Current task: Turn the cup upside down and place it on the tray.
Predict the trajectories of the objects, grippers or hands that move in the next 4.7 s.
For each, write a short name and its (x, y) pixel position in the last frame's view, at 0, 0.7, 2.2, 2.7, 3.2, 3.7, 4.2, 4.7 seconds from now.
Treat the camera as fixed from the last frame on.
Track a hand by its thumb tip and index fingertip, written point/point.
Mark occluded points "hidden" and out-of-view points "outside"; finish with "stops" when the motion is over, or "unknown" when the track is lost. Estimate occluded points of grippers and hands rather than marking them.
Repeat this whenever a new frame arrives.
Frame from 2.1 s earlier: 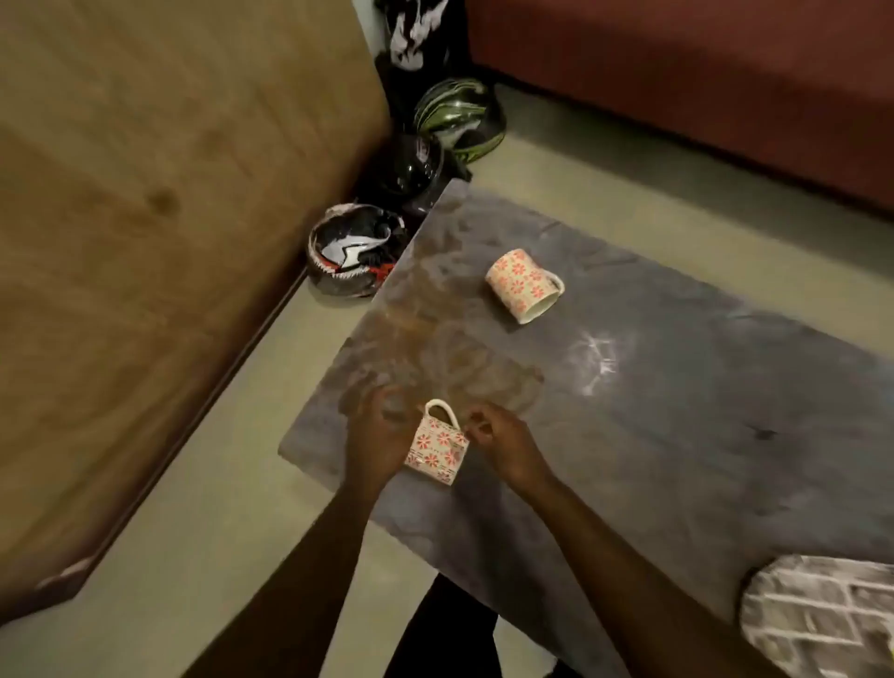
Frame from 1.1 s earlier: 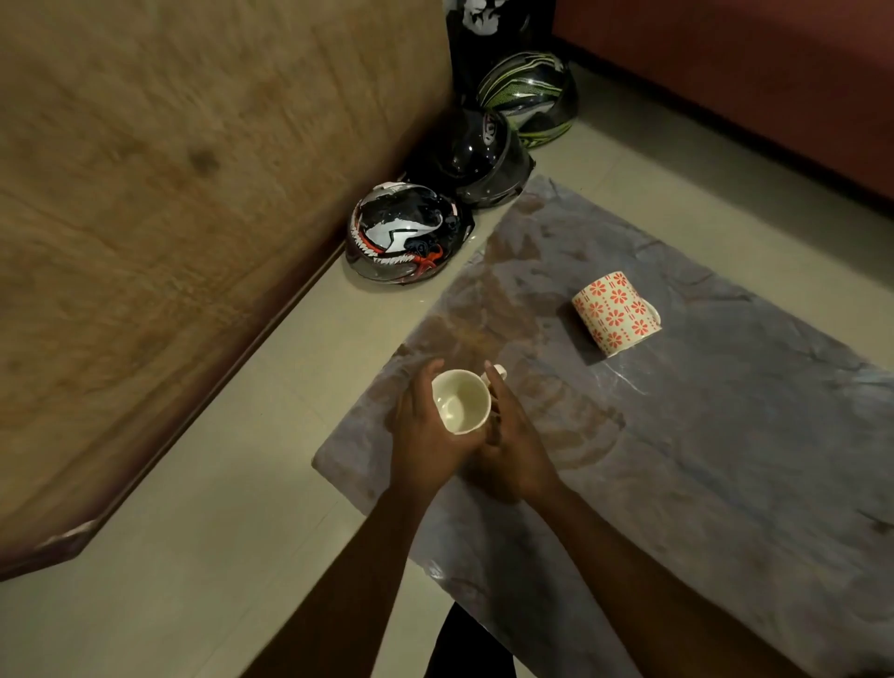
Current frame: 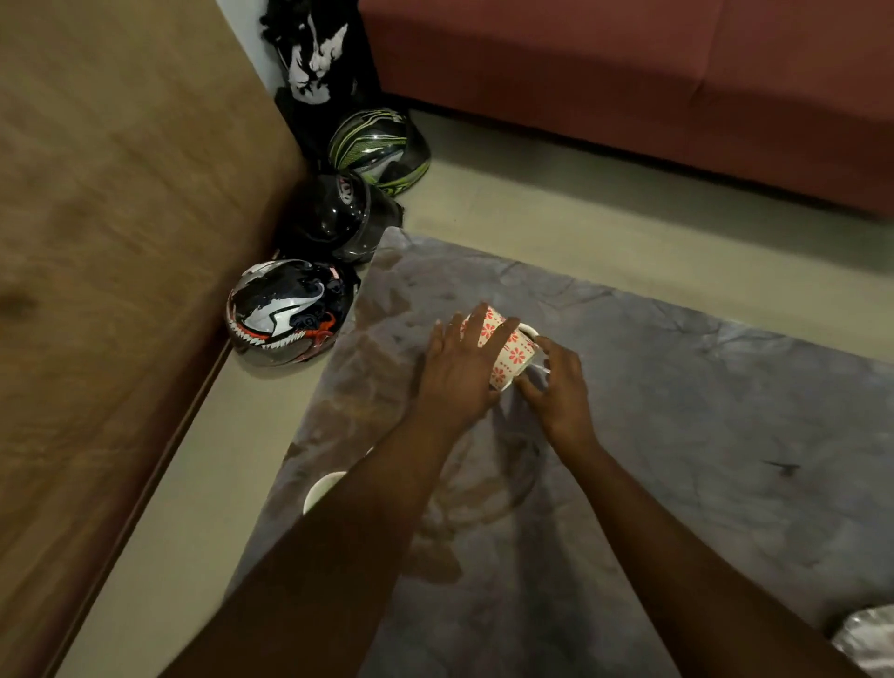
white mug with red flowers: (503, 348) (455, 398) (424, 376) (403, 389) (401, 392) (382, 391) stops
patterned serving tray: (869, 640) (869, 640) (869, 640) (869, 640) (869, 640) (869, 640) (869, 640) outside
left hand: (503, 387)/(511, 313) (443, 426)/(462, 340) (412, 391)/(408, 364) (394, 367)/(409, 374) (383, 384)/(379, 375) (676, 510)/(674, 465) outside outside
right hand: (516, 377)/(534, 339) (439, 435)/(480, 376) (428, 409)/(460, 344) (386, 426)/(413, 360) (389, 431)/(412, 351) (693, 508)/(709, 468) outside outside

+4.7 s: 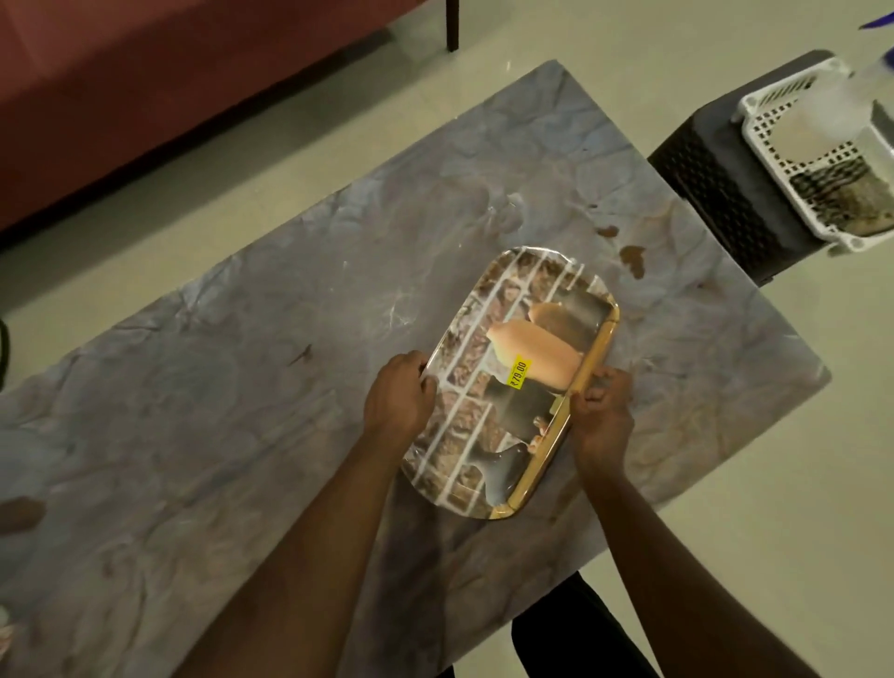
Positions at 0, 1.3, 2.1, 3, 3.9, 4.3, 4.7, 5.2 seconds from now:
white mug with red flowers: outside outside outside (98, 615) (101, 595) outside outside outside
white mug with red flowers: outside outside outside (95, 488) (50, 507) outside outside outside
patterned serving tray: (508, 382) (106, 563) (98, 571) (98, 571) (76, 570) outside outside outside
left hand: (427, 375)/(424, 382) (63, 628)/(66, 620) outside (130, 623)/(91, 568) (13, 620)/(19, 616) outside outside outside
right hand: (579, 393)/(594, 376) (150, 495)/(157, 467) outside (64, 560)/outside (121, 516)/(111, 502) outside outside outside

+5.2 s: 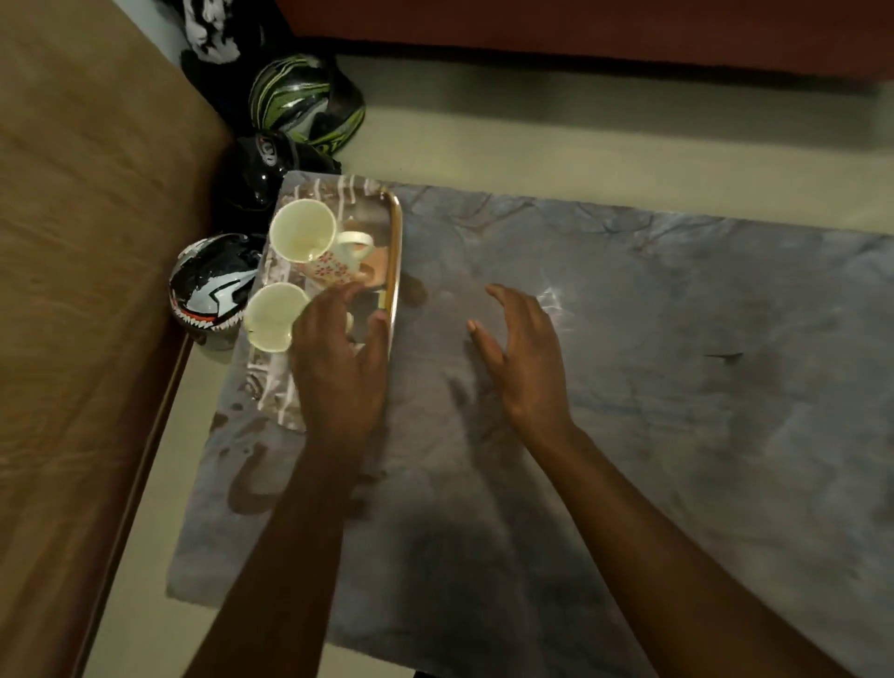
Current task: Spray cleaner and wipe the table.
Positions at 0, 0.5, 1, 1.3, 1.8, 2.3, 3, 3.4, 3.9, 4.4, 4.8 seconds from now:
left hand: (377, 313)/(362, 290) outside outside outside outside outside outside outside outside outside outside
right hand: (472, 319)/(487, 289) outside outside outside outside outside outside outside outside outside outside

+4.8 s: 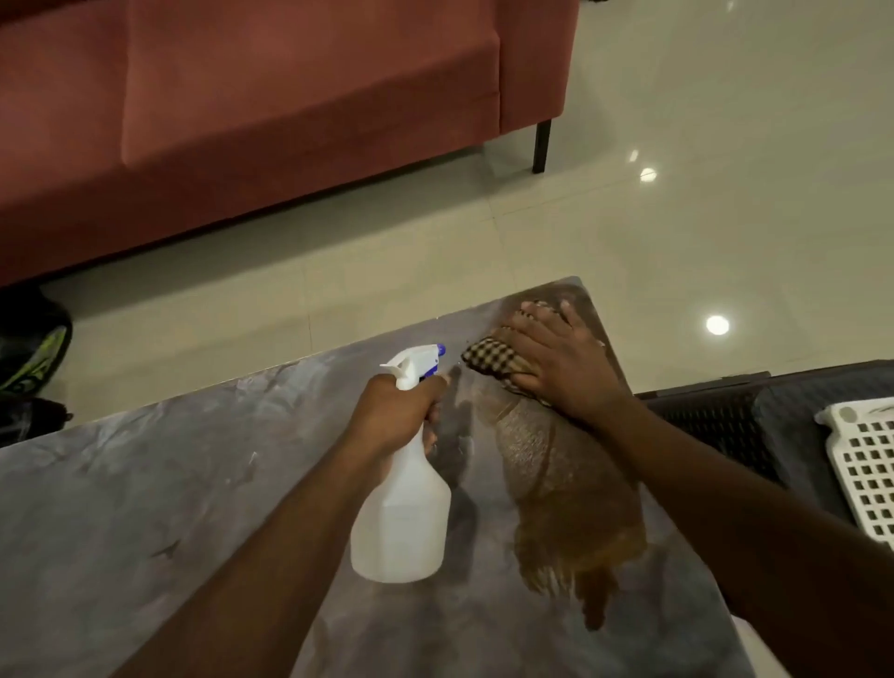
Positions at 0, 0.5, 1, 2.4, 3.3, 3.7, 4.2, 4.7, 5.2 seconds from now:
white spray bottle with blue nozzle: (402, 492) (429, 589) outside outside outside outside outside (358, 594) (325, 522)
checkered cloth: (511, 356) (526, 351) (526, 451) outside outside outside outside (501, 579) (474, 433)
left hand: (443, 381)/(441, 405) (479, 456)/(483, 453) (585, 653)/(569, 648) outside outside outside outside/(427, 675) (443, 507)/(425, 496) (424, 445)/(403, 418)
right hand: (511, 370)/(510, 334) (525, 362)/(529, 324) (530, 465)/(512, 415) outside/(628, 671) outside outside outside (498, 604)/(495, 546) (477, 455)/(481, 409)

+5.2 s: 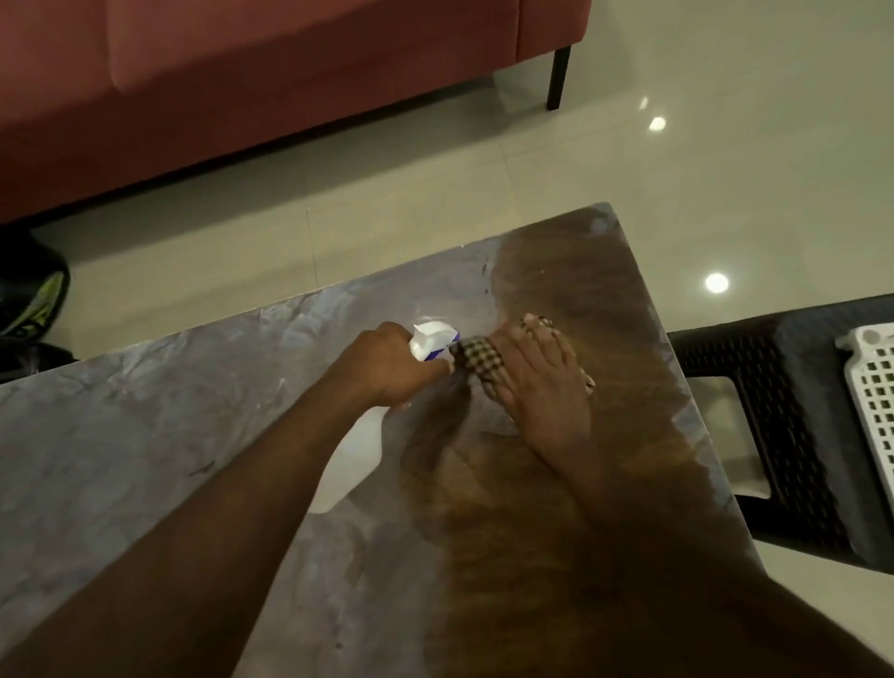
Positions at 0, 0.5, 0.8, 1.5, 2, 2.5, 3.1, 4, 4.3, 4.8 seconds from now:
white spray bottle with blue nozzle: (360, 436) (337, 413) (322, 431) (283, 542) outside outside outside outside outside outside
checkered cloth: (500, 358) (478, 268) (463, 321) (452, 333) (415, 484) (384, 584) outside (390, 650) outside outside
left hand: (461, 360)/(433, 341) (406, 324)/(386, 307) (380, 332)/(360, 312) (328, 436)/(333, 406) (311, 648)/(306, 660) outside outside outside outside outside/(209, 627)
right hand: (504, 378)/(508, 335) (474, 290)/(489, 255) (459, 337)/(456, 293) (450, 346)/(451, 302) (416, 500)/(413, 450) (385, 608)/(381, 549) outside outside/(402, 626) outside outside

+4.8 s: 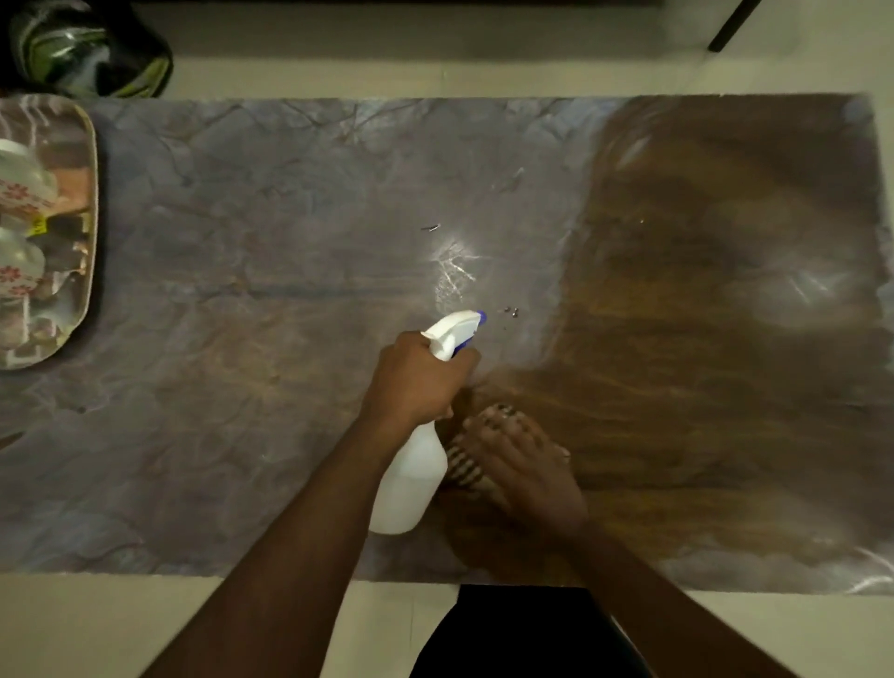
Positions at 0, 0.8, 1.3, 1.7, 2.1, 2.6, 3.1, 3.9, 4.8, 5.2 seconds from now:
white spray bottle with blue nozzle: (413, 459) (445, 320) (442, 248) (445, 214) (414, 204) (335, 236) (301, 254) (303, 402) (288, 499) (287, 563)
checkered cloth: (479, 457) (507, 240) (522, 153) (582, 120) (573, 128) (473, 149) (418, 161) (400, 285) (380, 368) (348, 399)
left hand: (469, 351)/(463, 338) (503, 238)/(493, 253) (508, 159)/(490, 164) (515, 125)/(491, 141) (489, 108)/(470, 125) (384, 137)/(371, 144) (339, 146)/(333, 150) (353, 297)/(354, 299) (345, 387)/(348, 377) (339, 446)/(341, 448)
right hand: (480, 474)/(468, 435) (487, 261)/(498, 228) (506, 178)/(532, 149) (573, 129)/(598, 108) (566, 138)/(578, 114) (476, 163)/(477, 126) (423, 164)/(418, 136) (402, 295)/(385, 263) (365, 392)/(363, 357) (361, 420)/(357, 385)

